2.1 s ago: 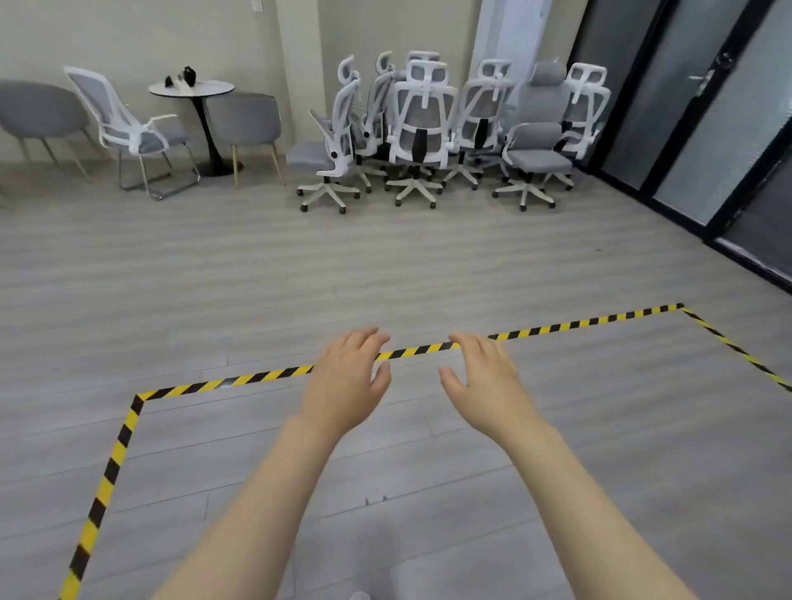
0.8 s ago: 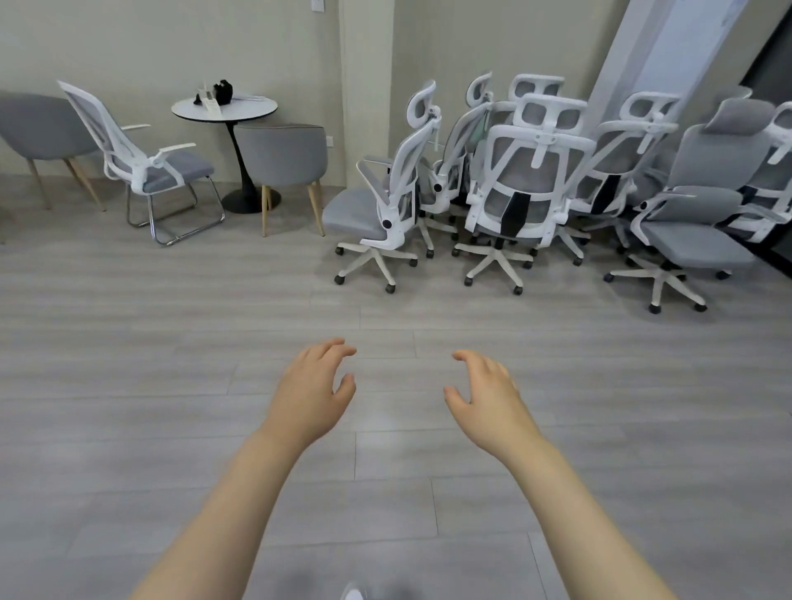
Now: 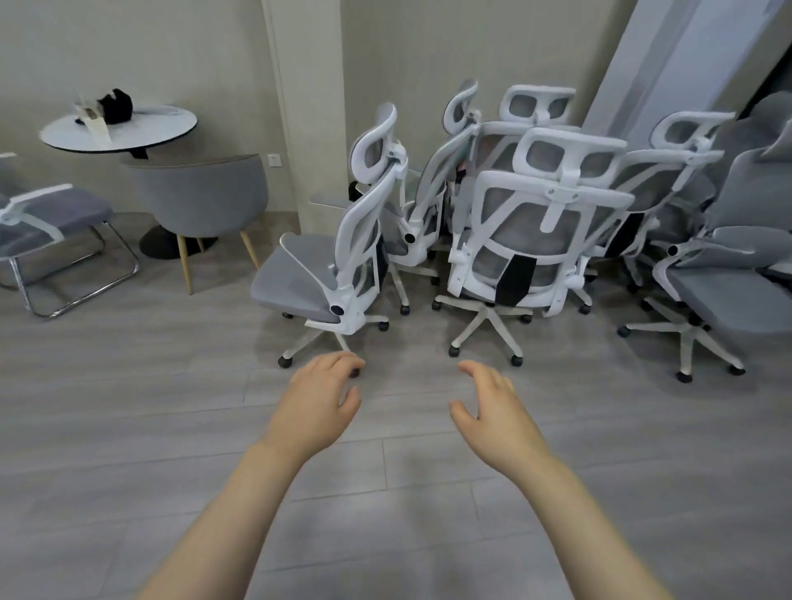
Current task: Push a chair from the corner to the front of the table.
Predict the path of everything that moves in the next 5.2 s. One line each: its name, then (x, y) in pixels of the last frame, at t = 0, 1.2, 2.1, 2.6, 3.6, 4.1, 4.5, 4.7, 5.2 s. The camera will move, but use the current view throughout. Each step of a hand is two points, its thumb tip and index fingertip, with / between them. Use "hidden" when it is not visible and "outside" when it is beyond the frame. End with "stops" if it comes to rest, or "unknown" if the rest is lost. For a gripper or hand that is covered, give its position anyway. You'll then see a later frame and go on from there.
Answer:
white office chair with grey mesh and headrest: (340, 262) (353, 258) (350, 278) (361, 354) outside hidden hidden hidden hidden
left hand: (352, 390)/(358, 369) (370, 125)/(373, 129) (361, 157)/(370, 171) (407, 253)/(407, 255) unknown
right hand: (453, 397)/(461, 362) (395, 107)/(390, 104) (385, 122)/(384, 139) (408, 181)/(405, 198) outside unknown

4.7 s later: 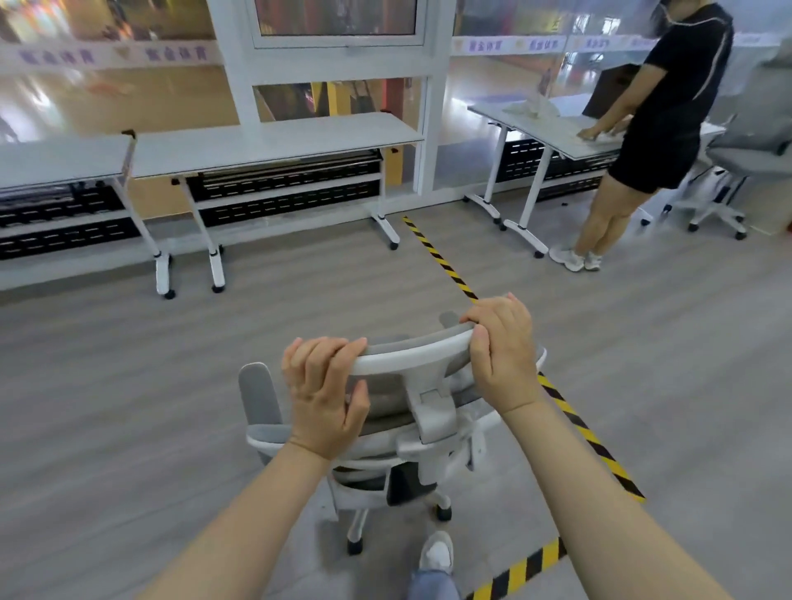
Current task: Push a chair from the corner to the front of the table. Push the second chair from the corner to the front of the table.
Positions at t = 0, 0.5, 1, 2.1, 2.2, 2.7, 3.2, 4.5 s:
white office chair with grey mesh and headrest: (394, 433) (426, 240) (428, 163) (444, 111) (445, 111) (443, 98) hidden hidden
left hand: (357, 374)/(358, 337) (376, 219)/(373, 202) (403, 147)/(405, 137) (431, 94)/(435, 91) (433, 96)/(436, 89) (381, 129)/(376, 126) (345, 240)/(327, 243) unknown
right hand: (486, 318)/(469, 322) (444, 198)/(444, 199) (449, 128)/(451, 135) (461, 81)/(456, 88) (460, 80)/(454, 88) (400, 103)/(398, 105) (341, 193)/(332, 193) unknown

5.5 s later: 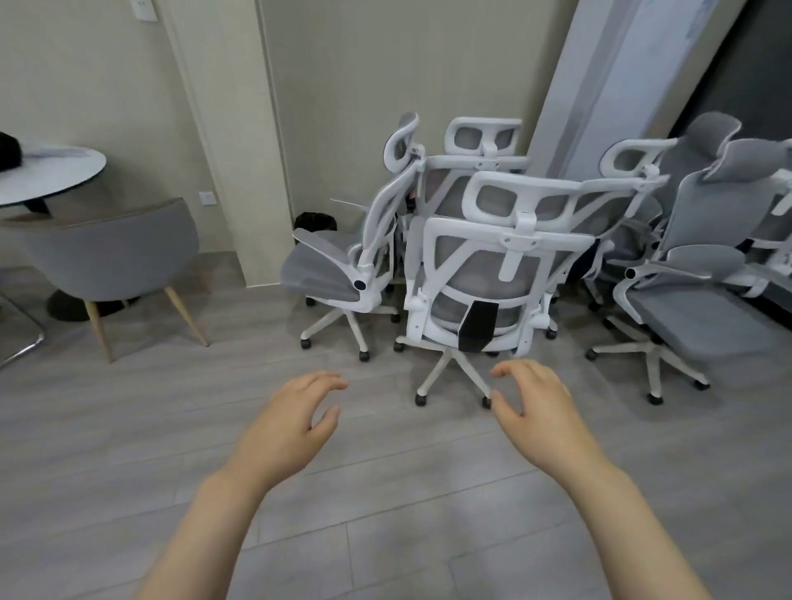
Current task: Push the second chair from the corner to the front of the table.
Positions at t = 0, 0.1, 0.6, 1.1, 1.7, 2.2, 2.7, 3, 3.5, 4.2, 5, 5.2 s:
white office chair with grey mesh and headrest: (485, 287) (485, 287) (485, 287) (476, 281) (486, 278) (508, 299) (560, 387) (613, 489) outside hidden hidden hidden
left hand: (337, 408)/(346, 387) (352, 372)/(357, 357) (391, 222)/(395, 220) (482, 163)/(487, 156) (501, 164)/(503, 179) (520, 181)/(521, 195) (616, 240)/(610, 262) (745, 332)/(734, 356) outside unknown
right hand: (494, 393)/(492, 375) (492, 361)/(490, 346) (491, 246)/(491, 239) (548, 179)/(550, 175) (571, 179)/(566, 190) (588, 215)/(581, 227) (654, 315)/(638, 325) (742, 444)/(716, 447) outside unknown

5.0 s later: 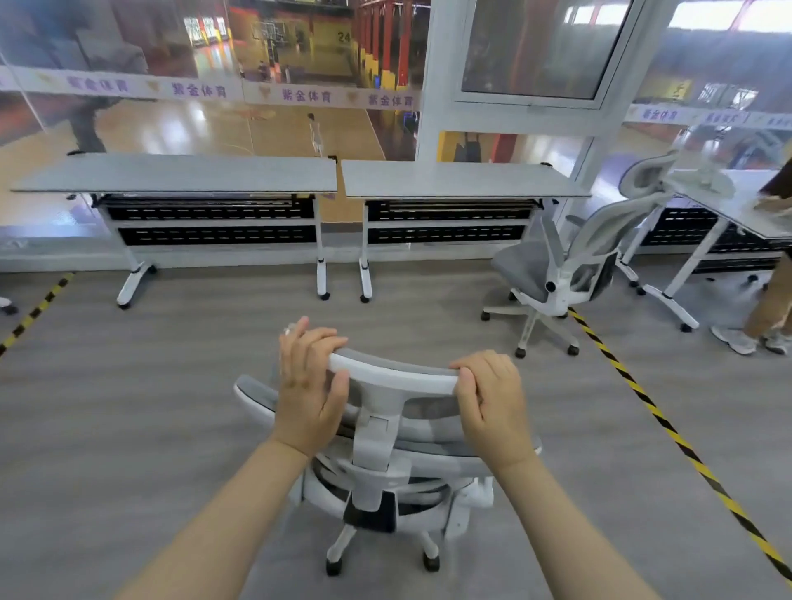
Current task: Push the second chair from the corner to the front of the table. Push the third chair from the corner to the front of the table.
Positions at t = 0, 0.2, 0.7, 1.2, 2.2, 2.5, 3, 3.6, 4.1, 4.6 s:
white office chair with grey mesh and headrest: (386, 458) (386, 399) (405, 307) (408, 264) (430, 263) stops
left hand: (336, 365)/(343, 342) (348, 284)/(353, 271) (379, 184)/(385, 184) (393, 153)/(396, 152) (489, 201)/(499, 202) (566, 271)/(578, 280) outside unknown
right hand: (469, 364)/(454, 375) (452, 289)/(441, 301) (447, 193)/(440, 203) (446, 157)/(440, 164) (513, 212)/(518, 206) (602, 307)/(619, 306) outside unknown

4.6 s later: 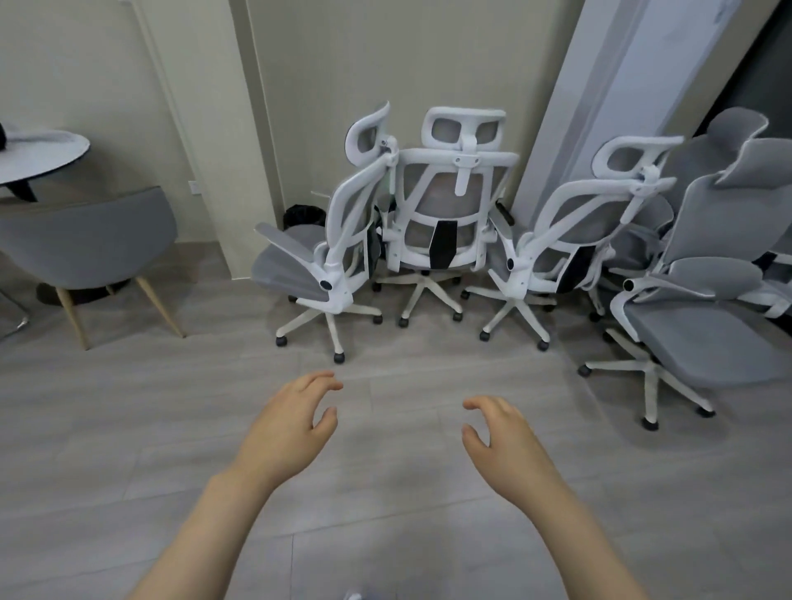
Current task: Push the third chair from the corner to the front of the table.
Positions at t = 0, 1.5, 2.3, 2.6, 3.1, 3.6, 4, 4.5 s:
white office chair with grey mesh and headrest: (334, 245) (349, 230) (347, 234) (339, 254) (330, 324) (333, 495) outside hidden
left hand: (332, 406)/(340, 385) (369, 111)/(366, 111) (352, 130)/(357, 138) (353, 148)/(355, 156) (360, 217)/(355, 231) (411, 432)/(381, 442) outside unknown
right hand: (467, 425)/(465, 404) (397, 102)/(394, 98) (368, 106)/(379, 111) (357, 121)/(363, 133) (339, 175)/(344, 189) (309, 342)/(309, 360) outside unknown

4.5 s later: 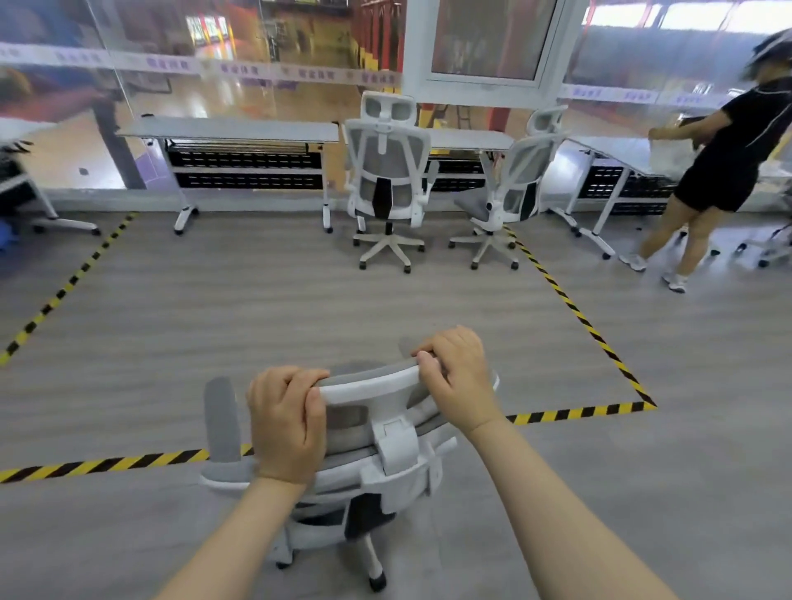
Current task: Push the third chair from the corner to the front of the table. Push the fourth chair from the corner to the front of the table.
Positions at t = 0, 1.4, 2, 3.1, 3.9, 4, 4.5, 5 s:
white office chair with grey mesh and headrest: (359, 460) (305, 178) (293, 144) (278, 106) hidden hidden hidden hidden
left hand: (306, 382)/(322, 373) (294, 146)/(291, 134) (282, 118)/(282, 106) (294, 111)/(300, 111) (364, 162)/(370, 165) (369, 173)/(375, 179) (418, 246)/(421, 254) (451, 363)/(450, 377)
right hand: (428, 350)/(422, 364) (317, 130)/(312, 135) (304, 103)/(299, 109) (311, 107)/(313, 106) (358, 176)/(364, 181) (358, 188)/(364, 194) (360, 269)/(365, 278) (341, 379)/(344, 392)

